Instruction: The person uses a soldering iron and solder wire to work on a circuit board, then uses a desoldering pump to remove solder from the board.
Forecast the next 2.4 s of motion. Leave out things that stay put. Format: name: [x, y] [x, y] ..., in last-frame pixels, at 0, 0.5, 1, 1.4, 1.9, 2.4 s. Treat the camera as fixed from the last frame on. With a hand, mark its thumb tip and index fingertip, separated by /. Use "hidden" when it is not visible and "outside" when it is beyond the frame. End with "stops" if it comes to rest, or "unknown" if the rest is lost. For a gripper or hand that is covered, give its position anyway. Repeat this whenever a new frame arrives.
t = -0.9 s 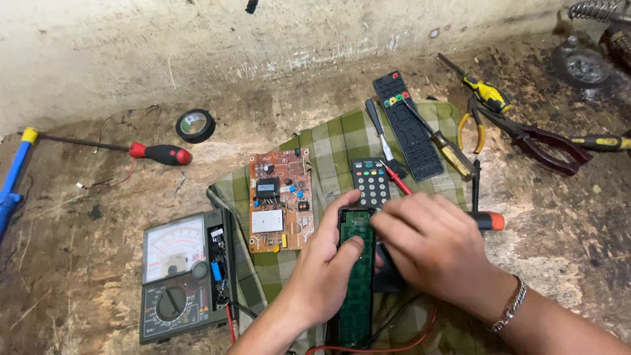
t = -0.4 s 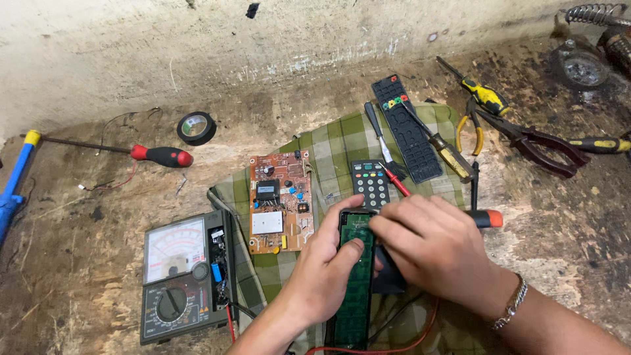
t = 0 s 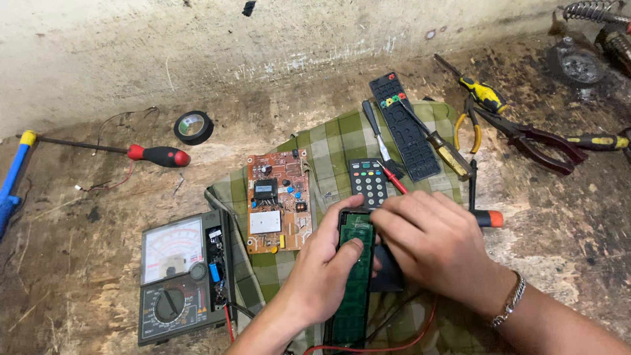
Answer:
green circuit board in black remote shell: [353, 280] [354, 281] [354, 282] [354, 281] [280, 271] [282, 255]
black and orange utility knife: [478, 218] [476, 215] [478, 218] [477, 211] [517, 209] [443, 218]
left hand: [354, 241]/[363, 199] [355, 240]/[362, 199] [355, 242]/[364, 200] [356, 242]/[364, 199] [265, 184]/[299, 189] [284, 219]/[267, 182]
right hand: [379, 224]/[374, 220] [377, 229]/[375, 221] [379, 229]/[376, 221] [380, 229]/[376, 222] [415, 176]/[415, 165] [322, 208]/[322, 194]

